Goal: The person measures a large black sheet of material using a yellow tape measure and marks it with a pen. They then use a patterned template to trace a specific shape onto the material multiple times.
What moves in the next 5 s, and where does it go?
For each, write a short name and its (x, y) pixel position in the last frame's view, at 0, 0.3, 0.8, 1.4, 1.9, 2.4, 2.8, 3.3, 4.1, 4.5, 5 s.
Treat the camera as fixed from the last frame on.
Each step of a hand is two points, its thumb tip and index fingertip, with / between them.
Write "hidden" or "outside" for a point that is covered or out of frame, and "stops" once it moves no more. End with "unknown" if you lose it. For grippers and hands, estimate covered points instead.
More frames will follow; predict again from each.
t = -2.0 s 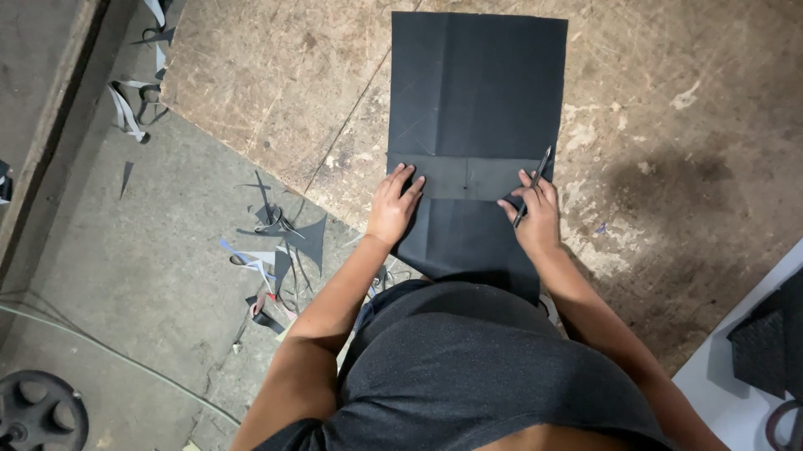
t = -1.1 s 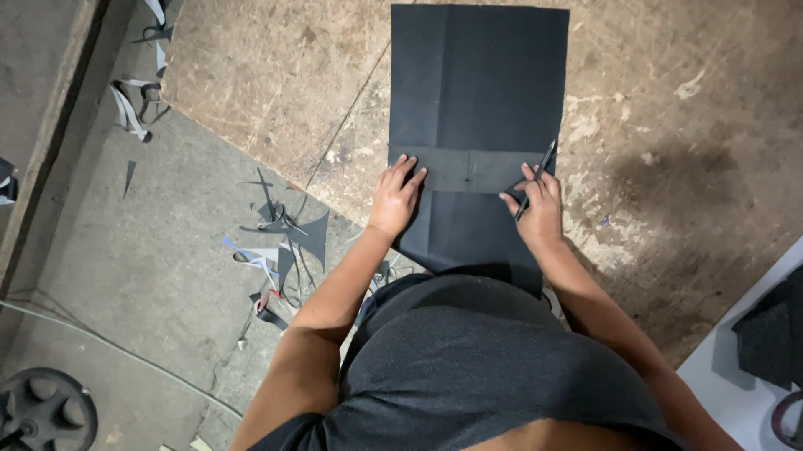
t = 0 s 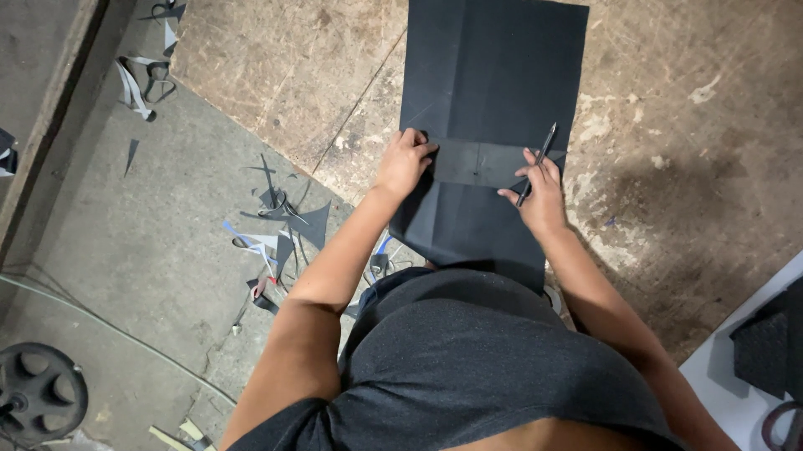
dark patterned trapezoid template: (481, 163) (481, 164) (484, 165) (488, 166) (486, 163) (482, 163) (477, 167) (476, 166) (469, 191) (470, 180) (474, 172)
black pen: (537, 164) (538, 167) (542, 167) (432, 176) (434, 177) (463, 194) (574, 196) (574, 185) (563, 208) (564, 200) (568, 193)
left hand: (429, 162)/(434, 149) (429, 163)/(435, 149) (429, 164)/(435, 147) (433, 156)/(458, 142) (431, 153)/(450, 142) (439, 168)/(448, 151) (440, 173)/(451, 154) (436, 171)/(450, 152) (420, 222)/(426, 201) (402, 190)/(407, 184) (406, 183)/(411, 177)
right hand: (498, 189)/(518, 175) (496, 191)/(519, 178) (504, 184)/(523, 176) (430, 178)/(420, 171) (424, 177)/(424, 174) (461, 192)/(450, 190) (564, 197)/(553, 202) (565, 181)/(553, 180) (522, 243)/(541, 213) (534, 208)/(540, 208) (540, 200)/(545, 200)

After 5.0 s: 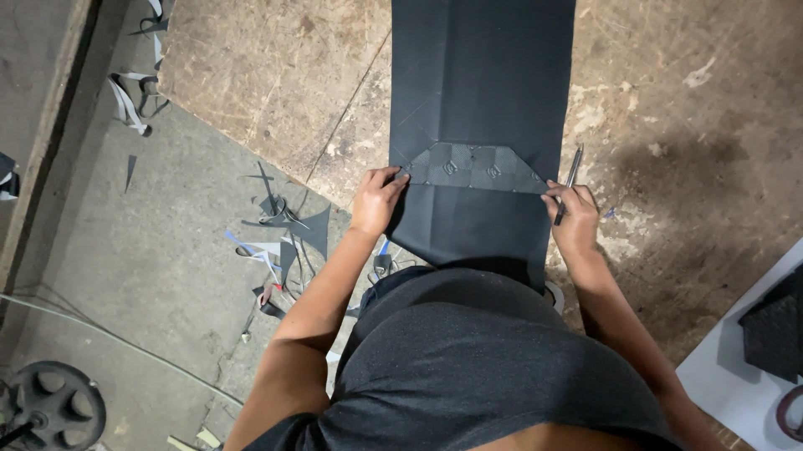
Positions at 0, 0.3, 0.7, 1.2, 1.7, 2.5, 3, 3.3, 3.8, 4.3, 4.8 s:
black pen: (570, 184) (570, 183) (571, 182) (569, 181) (567, 181) (556, 182) (559, 180) (566, 180) (545, 151) (518, 138) (404, 142)
left hand: (403, 183)/(408, 177) (404, 183)/(408, 176) (403, 183)/(408, 176) (404, 182)/(408, 176) (403, 183)/(407, 175) (437, 186)/(439, 175) (472, 197)/(487, 178) (469, 198)/(489, 177) (467, 199)/(489, 176) (469, 198)/(489, 176) (468, 196)/(481, 183)
right hand: (541, 192)/(547, 192) (542, 190)/(548, 190) (544, 190)/(548, 189) (544, 190)/(549, 189) (544, 189)/(548, 189) (538, 192)/(535, 191) (539, 190)/(536, 189) (560, 169)/(553, 155) (538, 136)/(526, 140) (504, 136)/(500, 129) (396, 147)/(398, 154)

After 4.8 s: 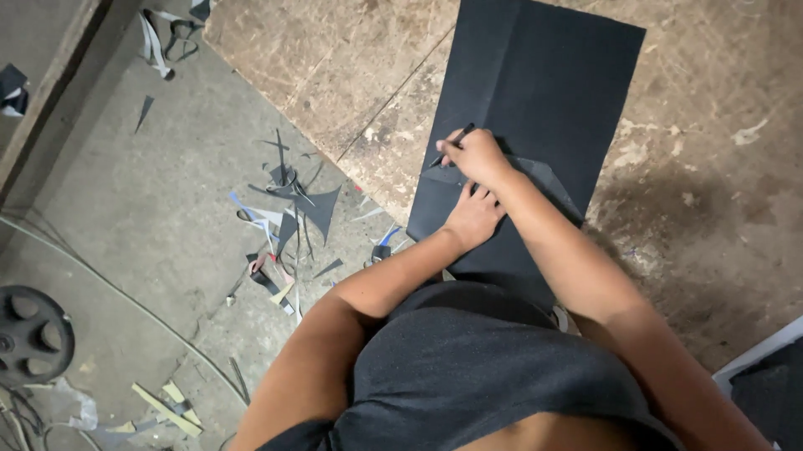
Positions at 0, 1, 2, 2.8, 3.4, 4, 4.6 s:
dark patterned trapezoid template: (507, 183) (495, 214) (500, 221) (500, 220) (498, 220) (499, 221) (507, 219)
black pen: (450, 147) (547, 251) (553, 221) (551, 222) (577, 230) (574, 256) (451, 228)
left hand: (497, 212)/(512, 201) (445, 239)/(453, 232) (456, 229)/(463, 223) (459, 227)/(460, 222) (453, 212)/(463, 207) (456, 212)/(469, 203) (468, 193)/(480, 197)
right hand: (442, 150)/(441, 157) (518, 268)/(527, 263) (518, 253)/(535, 225) (516, 252)/(534, 225) (528, 249)/(553, 226) (567, 250)/(554, 238) (443, 226)/(436, 211)

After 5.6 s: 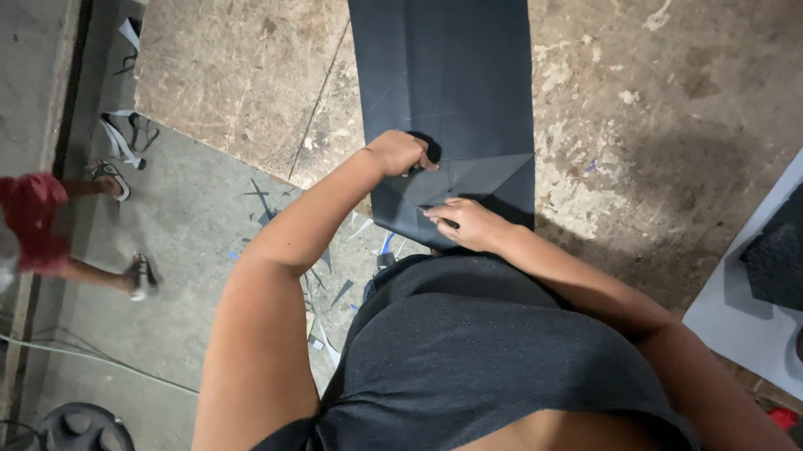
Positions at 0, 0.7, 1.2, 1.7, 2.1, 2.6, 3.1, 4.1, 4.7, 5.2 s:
large black sheet of material: (447, 110) (447, 110) (447, 110) (447, 110) (456, 111) (459, 110) (472, 81) (472, 128) (489, 131) (489, 131)
dark patterned trapezoid template: (454, 182) (455, 181) (456, 181) (458, 196) (525, 217) (553, 212) (594, 188) (669, 161) (500, 173) (492, 160)
black pen: (439, 217) (566, 180) (526, 205) (491, 167) (590, 223) (616, 234) (649, 218) (759, 183) (595, 144) (593, 155)
left hand: (409, 176)/(414, 169) (419, 174)/(415, 172) (425, 181)/(421, 174) (459, 61)/(467, 43) (452, 19)/outside (453, 17)/outside outside (519, 268)/(539, 251) (453, 216)/(459, 203) (424, 192)/(428, 184)
right hand: (437, 218)/(426, 215) (563, 178)/(548, 168) (517, 208)/(515, 203) (474, 220)/(482, 187) (562, 257)/(570, 236) (591, 248)/(598, 240) (623, 224)/(641, 209) (720, 198)/(750, 176) (556, 171)/(572, 138) (564, 172)/(571, 160)

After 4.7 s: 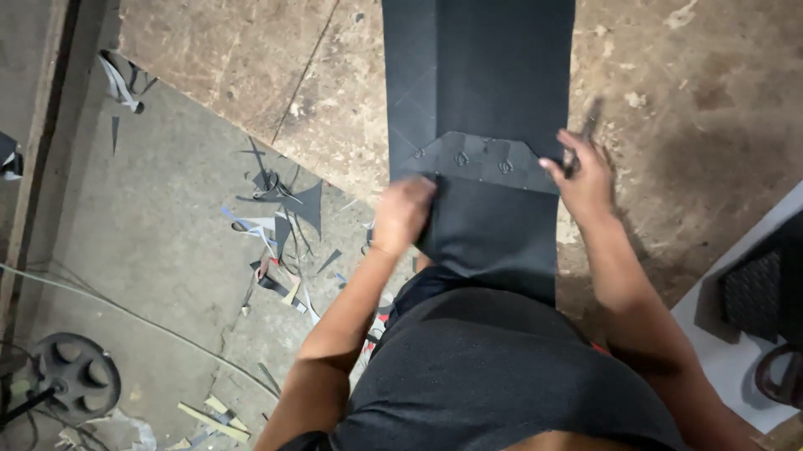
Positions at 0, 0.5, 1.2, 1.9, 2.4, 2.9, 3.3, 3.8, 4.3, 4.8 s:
dark patterned trapezoid template: (482, 158) (475, 143) stops
black pen: (583, 138) (581, 150) (569, 152) (569, 154) (570, 152) (569, 152) (568, 152) (586, 129) (547, 118) (507, 113)
left hand: (429, 197)/(437, 184) (402, 168)/(406, 160) (399, 163)/(403, 155) (395, 163)/(400, 157) (395, 165)/(401, 158) (401, 176)/(401, 163) (452, 171)/(458, 142) (472, 172)/(476, 150) (473, 177)/(498, 152) (475, 179)/(496, 153)
right hand: (540, 162)/(561, 129) (549, 165)/(557, 152) (549, 157)/(547, 151) (550, 157)/(549, 153) (546, 158)/(548, 153) (547, 158)/(547, 150) (546, 157)/(549, 151) (577, 125)/(562, 124) (545, 99)/(534, 116) (493, 119)/(490, 109)

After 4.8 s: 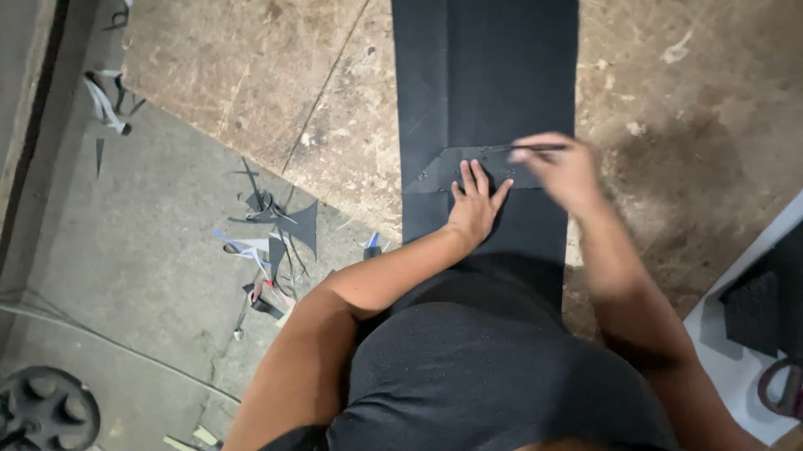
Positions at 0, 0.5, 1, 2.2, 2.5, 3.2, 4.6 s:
large black sheet of material: (487, 142) (487, 142) (487, 142) (485, 165) (486, 156) (487, 135) (489, 142)
dark patterned trapezoid template: (483, 169) (490, 174) (483, 169) (575, 171) (563, 136) (577, 60) (554, 164)
black pen: (531, 148) (426, 166) (571, 146) (640, 217) (620, 173) (628, 116) (618, 204)
left hand: (489, 205)/(509, 180) (489, 208)/(497, 193) (483, 191)/(490, 169) (454, 290)/(466, 254) (448, 286)/(466, 254) (457, 280)/(467, 255) (458, 287)/(470, 253)
right hand: (516, 153)/(513, 143) (421, 162)/(418, 168) (528, 175)/(554, 154) (606, 230)/(620, 228) (596, 188)/(602, 179) (598, 132)/(607, 122) (597, 226)/(603, 215)

